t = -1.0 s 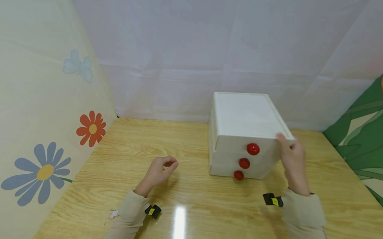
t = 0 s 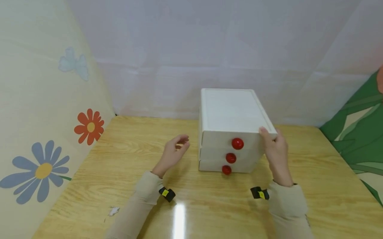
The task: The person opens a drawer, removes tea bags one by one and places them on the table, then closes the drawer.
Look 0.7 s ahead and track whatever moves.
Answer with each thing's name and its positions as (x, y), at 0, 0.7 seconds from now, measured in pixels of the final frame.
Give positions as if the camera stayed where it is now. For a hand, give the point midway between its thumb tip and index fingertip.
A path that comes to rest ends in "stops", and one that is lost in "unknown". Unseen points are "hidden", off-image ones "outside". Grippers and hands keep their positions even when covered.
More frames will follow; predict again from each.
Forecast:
left hand: (196, 140) (198, 126)

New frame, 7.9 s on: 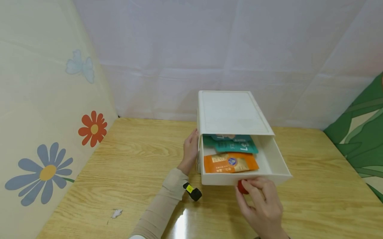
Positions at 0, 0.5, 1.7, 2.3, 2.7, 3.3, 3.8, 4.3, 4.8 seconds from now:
white drawer with red knob: (241, 161) (243, 165) (244, 171) stops
blue sachet with pink flower print: (226, 137) (226, 137) (226, 137) (226, 137) (226, 137) (228, 144) (228, 144) (229, 144) (232, 150)
right hand: (249, 186) (248, 196) (263, 209) (277, 167) (259, 158) (248, 148) (247, 148) (244, 146) (250, 150)

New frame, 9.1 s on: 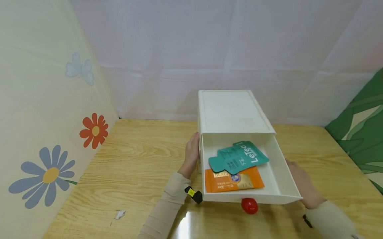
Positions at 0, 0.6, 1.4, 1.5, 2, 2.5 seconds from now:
right hand: (290, 172) (291, 153) (290, 152) (285, 154) (260, 158) unknown

